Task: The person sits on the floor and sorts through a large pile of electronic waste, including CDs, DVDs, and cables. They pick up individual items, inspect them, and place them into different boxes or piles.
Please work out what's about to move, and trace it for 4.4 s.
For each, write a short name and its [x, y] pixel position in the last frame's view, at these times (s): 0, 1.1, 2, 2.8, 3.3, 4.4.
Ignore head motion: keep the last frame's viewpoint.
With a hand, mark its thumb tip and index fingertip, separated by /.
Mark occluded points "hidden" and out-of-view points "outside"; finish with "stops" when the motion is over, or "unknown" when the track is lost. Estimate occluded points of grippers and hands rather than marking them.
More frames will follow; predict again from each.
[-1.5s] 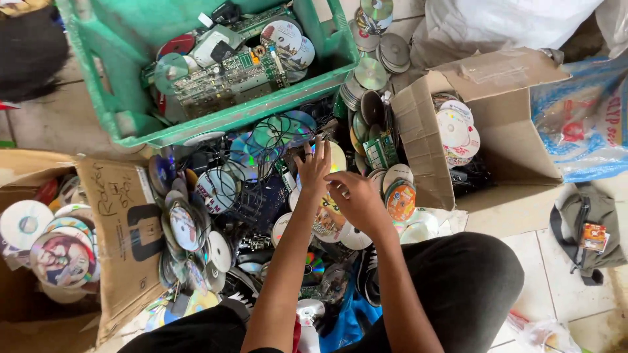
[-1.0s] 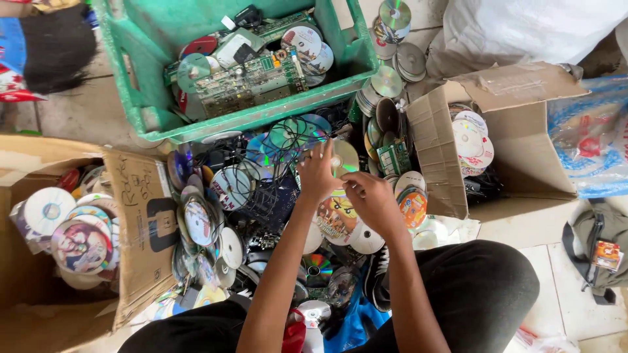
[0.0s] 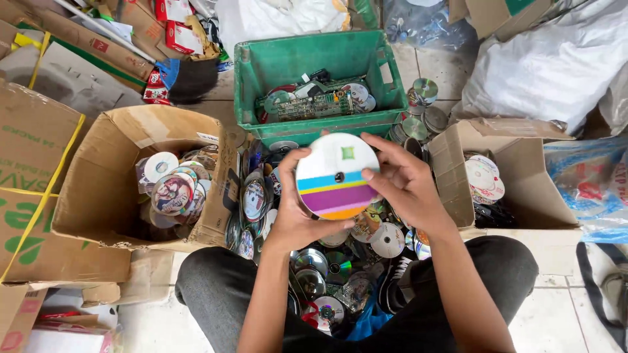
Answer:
white disc with colorful stripes: [339, 176] [363, 189] [360, 167] [345, 165] [259, 168] [171, 210]
left hand: [348, 227]/[304, 154] [348, 232]/[337, 158] [336, 200]/[325, 150] [322, 177]/[315, 153] [238, 187]/[229, 164] [171, 224]/[173, 226]
right hand: [368, 174]/[365, 139] [377, 157]/[375, 150] [376, 177]/[385, 132] [360, 161]/[365, 134] [285, 162]/[287, 150] [175, 207]/[175, 198]

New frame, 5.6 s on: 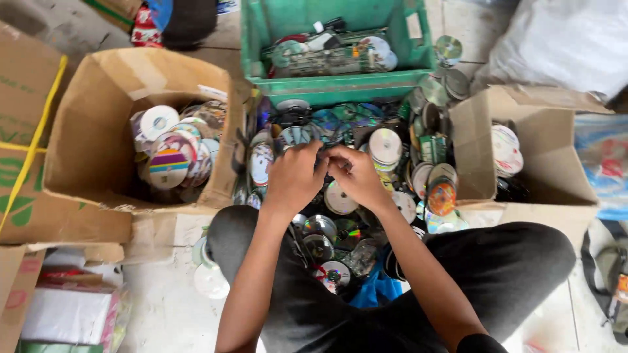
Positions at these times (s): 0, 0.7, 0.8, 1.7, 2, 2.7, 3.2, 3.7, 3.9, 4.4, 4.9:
red and blue motherboard driver disc: [386, 146] [386, 146] [386, 146] [386, 146] [388, 149] [415, 184] [408, 199] [416, 174] [405, 166] [392, 153] [407, 140]
left hand: [324, 159]/[321, 148] [381, 166]/[379, 160] [386, 167]/[383, 158] [383, 169]/[386, 143] [387, 174]/[384, 140] [412, 236]/[398, 146] [403, 257]/[376, 167] [373, 188]/[361, 141] [365, 168]/[359, 146] [344, 144]/[359, 134] [396, 202]/[361, 118]
right hand: [330, 163]/[319, 158] [401, 159]/[396, 150] [406, 157]/[401, 148] [405, 148]/[400, 141] [414, 155]/[409, 146] [441, 151]/[435, 138] [431, 190]/[424, 156] [415, 207]/[448, 122] [417, 181]/[434, 129] [416, 165]/[430, 142] [420, 166]/[467, 101]

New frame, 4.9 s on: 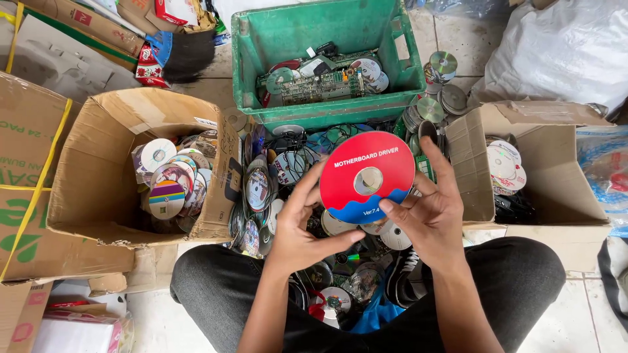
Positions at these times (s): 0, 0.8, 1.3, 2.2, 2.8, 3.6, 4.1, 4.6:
red and blue motherboard driver disc: [368, 178] [366, 180] [365, 180] [363, 179] [361, 179] [358, 177] [357, 174] [349, 158]
left hand: [362, 240]/[322, 159] [361, 228]/[318, 150] [363, 228]/[320, 149] [365, 229]/[322, 143] [362, 234]/[322, 148] [355, 223]/[318, 149] [360, 214]/[319, 139] [347, 194]/[314, 137]
right hand: [386, 202]/[429, 136] [390, 203]/[416, 149] [388, 203]/[415, 150] [382, 200]/[403, 151] [395, 188]/[398, 148] [414, 175]/[404, 151] [398, 179]/[401, 153] [378, 160]/[379, 139]

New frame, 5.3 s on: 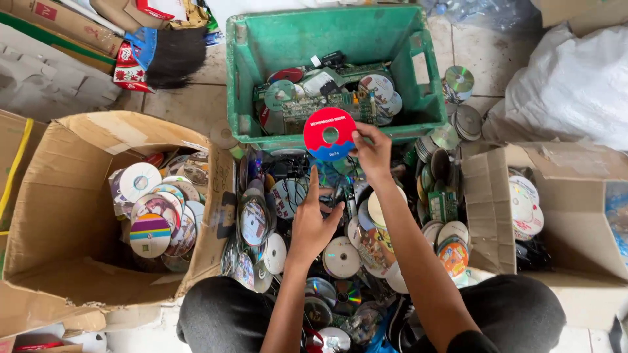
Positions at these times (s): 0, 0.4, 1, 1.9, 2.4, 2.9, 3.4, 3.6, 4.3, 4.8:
red and blue motherboard driver disc: [331, 134] [300, 108] [273, 116] stops
Nusantara Tour & Travel disc: [253, 224] [253, 224] [253, 224] [253, 224] [253, 224] [252, 216] [254, 217] [259, 221] [393, 251] [420, 271]
left hand: [340, 203]/[312, 168] [313, 159]/[303, 140] [290, 154]/[286, 139] [320, 254]/[323, 241] [304, 238]/[305, 231] [274, 210]/[258, 215] [279, 217]/[261, 223] [286, 222]/[263, 226] [376, 277]/[381, 256] [380, 314]/[366, 240]
right hand: [356, 131]/[353, 123] [319, 108]/[320, 103] [312, 112]/[314, 111] [369, 257]/[365, 249] [339, 270]/[335, 262] [300, 259]/[295, 253] [291, 245]/[286, 241] [292, 244]/[287, 239] [419, 229]/[418, 211] [439, 277]/[447, 240]

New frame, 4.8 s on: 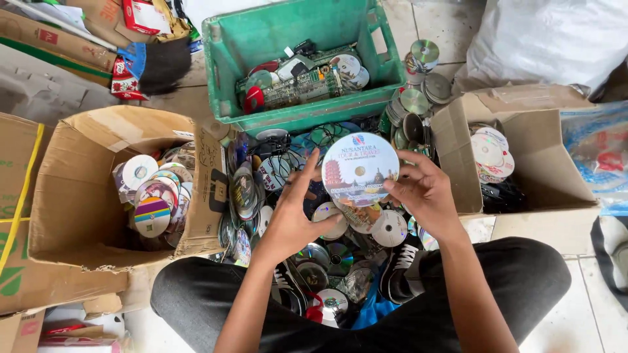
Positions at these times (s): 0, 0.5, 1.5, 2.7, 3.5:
Nusantara Tour & Travel disc: [360, 170] [339, 185] [326, 188] [327, 192] [325, 194]
left hand: [337, 219]/[314, 153] [333, 224]/[304, 157] [332, 232]/[298, 154] [332, 240]/[297, 161] [332, 237]/[299, 162]
right hand: [388, 185]/[392, 154] [366, 210]/[372, 156] [357, 218]/[361, 158] [359, 224]/[360, 160] [356, 224]/[357, 165]

